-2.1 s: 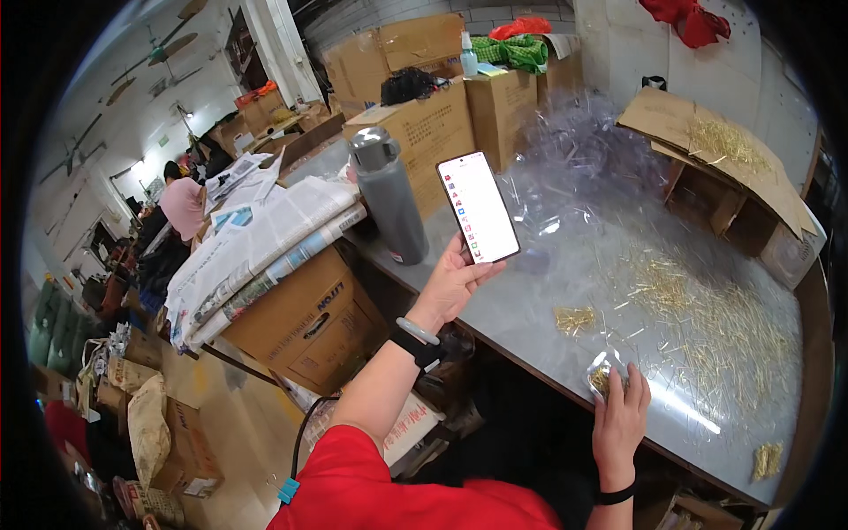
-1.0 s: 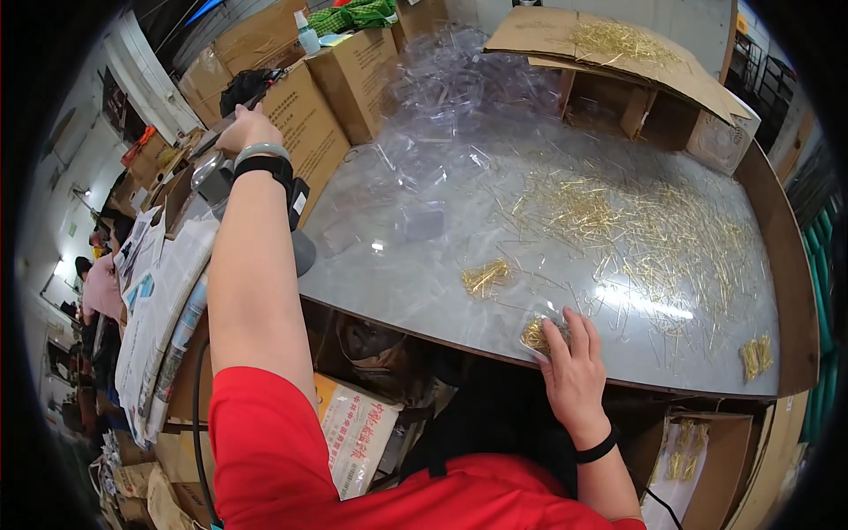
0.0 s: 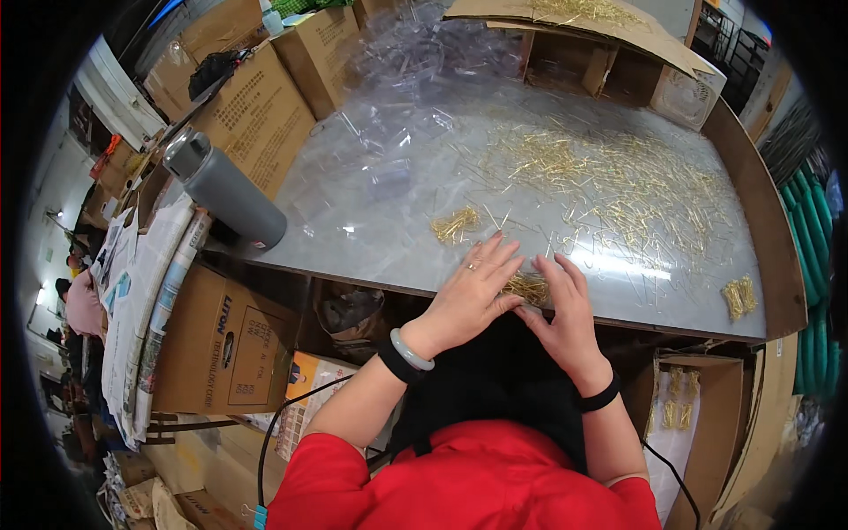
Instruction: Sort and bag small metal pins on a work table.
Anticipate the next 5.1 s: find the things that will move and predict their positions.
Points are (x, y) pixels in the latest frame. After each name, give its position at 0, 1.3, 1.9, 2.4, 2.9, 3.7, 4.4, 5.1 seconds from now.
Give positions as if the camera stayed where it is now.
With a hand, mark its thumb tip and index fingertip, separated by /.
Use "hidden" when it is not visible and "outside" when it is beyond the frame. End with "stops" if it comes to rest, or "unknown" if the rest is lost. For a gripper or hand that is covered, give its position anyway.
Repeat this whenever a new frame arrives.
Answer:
clear plastic tray of gold pins: (526, 286) (531, 284) (419, 258) (397, 244) (398, 236) stops
left hand: (517, 304)/(521, 259) (520, 307)/(522, 266) (414, 280)/(397, 238) (402, 266)/(374, 225) (535, 315)/(529, 263) (551, 335)/(544, 256) (550, 305)/(555, 249) (551, 305)/(559, 263)
right hand: (523, 310)/(538, 259) (539, 305)/(551, 268) (510, 309)/(513, 266) (559, 293)/(583, 254) (569, 292)/(576, 256) (580, 286)/(578, 262) (577, 299)/(563, 272) (597, 279)/(601, 254)

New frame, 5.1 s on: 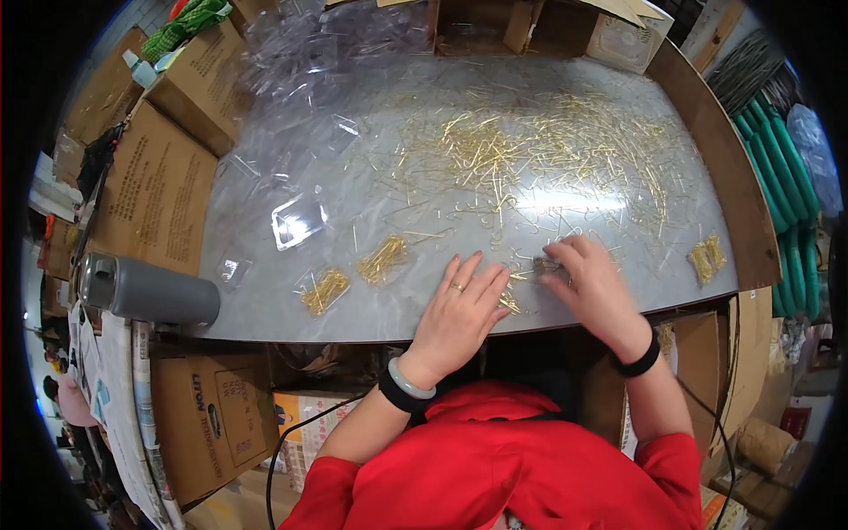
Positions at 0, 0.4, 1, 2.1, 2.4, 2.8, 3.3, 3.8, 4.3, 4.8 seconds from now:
small bunch of gold pins: (507, 297) (507, 304) (503, 296) (508, 298) (509, 296) (506, 294) (500, 298) (485, 294) (491, 286) (513, 293)
left hand: (504, 315)/(505, 271) (500, 322)/(508, 284) (492, 313)/(499, 268) (498, 319)/(501, 269) (502, 324)/(502, 269) (493, 314)/(495, 264) (485, 322)/(500, 266) (461, 315)/(454, 262) (487, 314)/(487, 265) (497, 313)/(501, 273)
right hand: (549, 280)/(551, 252) (537, 298)/(529, 278) (548, 276)/(540, 246) (523, 329)/(526, 281) (523, 317)/(534, 270) (502, 320)/(510, 258) (511, 317)/(513, 272) (506, 315)/(510, 273) (507, 312)/(504, 275) (526, 316)/(537, 274)

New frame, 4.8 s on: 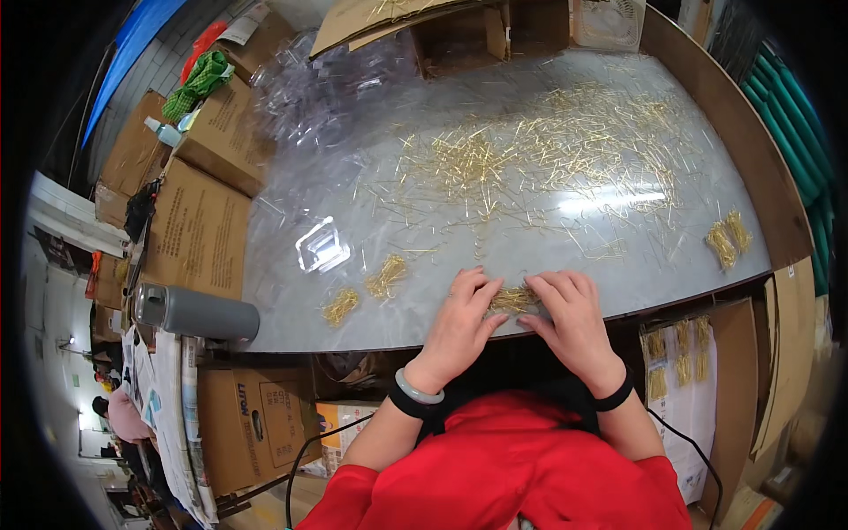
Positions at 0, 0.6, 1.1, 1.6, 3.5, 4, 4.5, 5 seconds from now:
left hand: (501, 319)/(500, 280) (500, 318)/(497, 281) (492, 310)/(499, 275) (487, 315)/(498, 280) (493, 311)/(497, 276) (487, 312)/(491, 282) (493, 319)/(496, 290) (495, 320)/(502, 299)
right hand: (529, 321)/(532, 278) (520, 310)/(526, 286) (505, 326)/(504, 266) (529, 309)/(522, 273) (528, 317)/(541, 261) (567, 291)/(571, 246) (583, 279)/(605, 247) (580, 278)/(600, 247)

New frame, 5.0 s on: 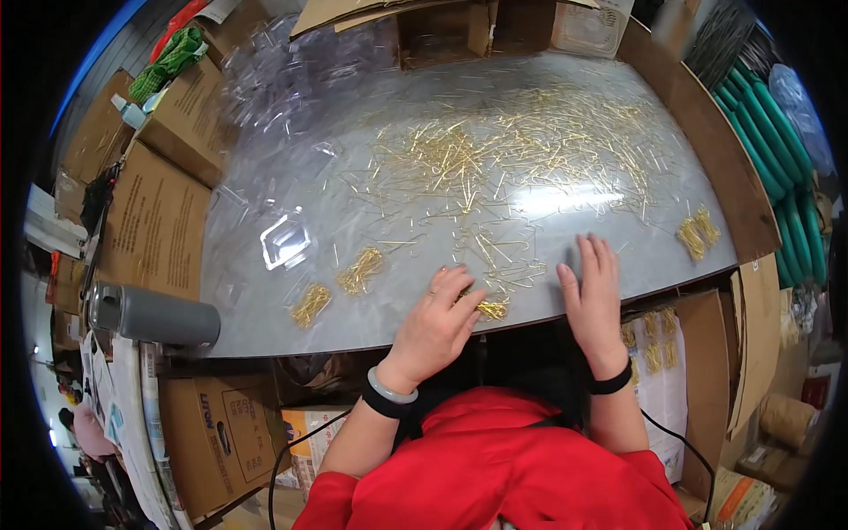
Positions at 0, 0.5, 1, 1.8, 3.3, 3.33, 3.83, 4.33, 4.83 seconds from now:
small bunch of gold pins: (490, 307) (489, 311) (496, 302) (492, 298) (475, 297) (475, 297) (463, 295) stops
left hand: (475, 314)/(482, 292) (478, 320)/(481, 292) (487, 318)/(476, 265) (484, 318)/(484, 270) (470, 313)/(460, 251) (470, 313)/(462, 250) (456, 323)/(442, 277) (360, 316)/(365, 308) (346, 279)/(355, 287)
right hand: (558, 271)/(578, 241) (534, 280)/(546, 239) (516, 289)/(497, 273) (535, 279)/(518, 256) (485, 311)/(477, 278) (487, 310)/(479, 277) (481, 314)/(468, 278) (493, 305)/(475, 276) (493, 301)/(477, 277)

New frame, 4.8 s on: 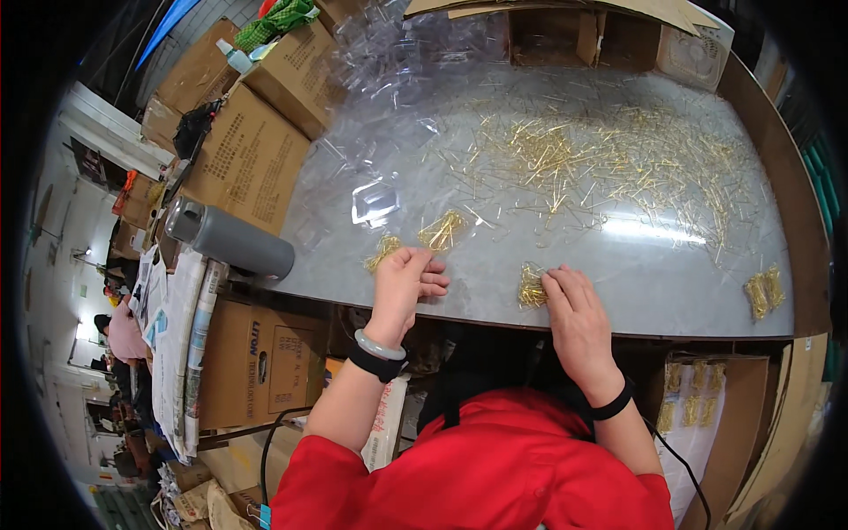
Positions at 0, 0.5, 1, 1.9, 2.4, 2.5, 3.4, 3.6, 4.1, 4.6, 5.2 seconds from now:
clear plastic tray of gold pins: (440, 232) (464, 257) (473, 322) (484, 380) (512, 356) (512, 360) (545, 305) (548, 305) (563, 304) stops
small bunch of gold pins: (533, 288) (539, 289) (540, 290) (538, 284) (518, 345) (517, 353) hidden hidden hidden hidden hidden
left hand: (426, 248)/(433, 258) (437, 276)/(443, 283) (442, 339)/(444, 343) (460, 389)/(463, 387) (500, 356)/(503, 361) (497, 368)/(499, 371) (537, 332)/(536, 273) (539, 332)/(542, 275) (552, 328)/(560, 276) (550, 326)/(554, 280) (550, 324)/(552, 279)
right hand: (559, 304)/(549, 276) (563, 301)/(556, 276) (560, 301)/(560, 280) (555, 297)/(558, 277) (539, 357)/(537, 336) (541, 366)/(537, 342) (568, 317)/(569, 296) (574, 315)/(569, 296) (595, 324)/(602, 296) (597, 315)/(591, 302) (591, 322)/(596, 315)

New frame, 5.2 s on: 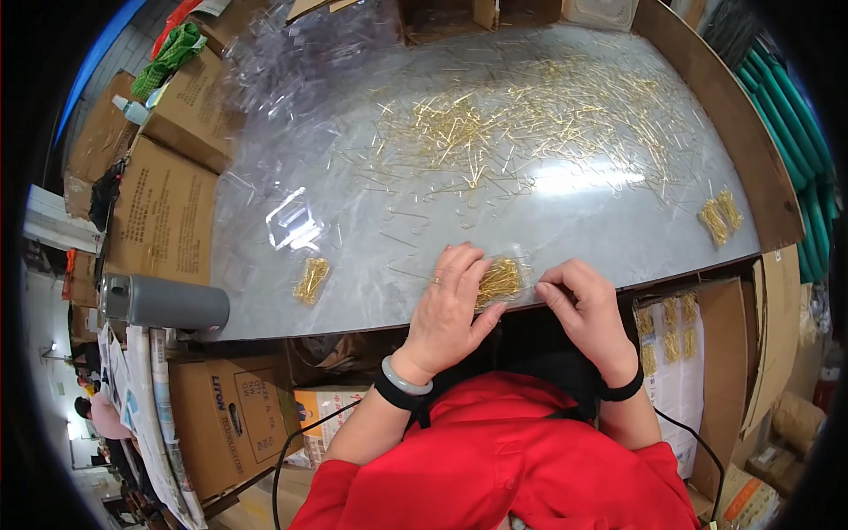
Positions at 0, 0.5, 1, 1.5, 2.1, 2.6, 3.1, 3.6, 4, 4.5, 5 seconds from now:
clear plastic tray of gold pins: (500, 280) (499, 280) (502, 277) (502, 277) (503, 276) (503, 277) (493, 280) (484, 282) (484, 282) (480, 283) (513, 261)
left hand: (498, 304)/(487, 258) (500, 305)/(487, 258) (501, 306)/(489, 261) (502, 306)/(490, 261) (501, 306)/(489, 261) (501, 305)/(493, 260) (498, 304)/(472, 256) (489, 311)/(460, 246) (484, 322)/(460, 242) (425, 291)/(424, 219) (453, 285)/(447, 234)
right hand: (541, 293)/(545, 283) (532, 274)/(539, 270) (535, 270)/(540, 270) (520, 276)/(523, 275) (529, 260)/(533, 261) (534, 263)/(537, 260) (517, 266)/(517, 248) (482, 291)/(496, 256) (471, 287)/(484, 254) (469, 308)/(471, 261) (508, 285)/(512, 235)

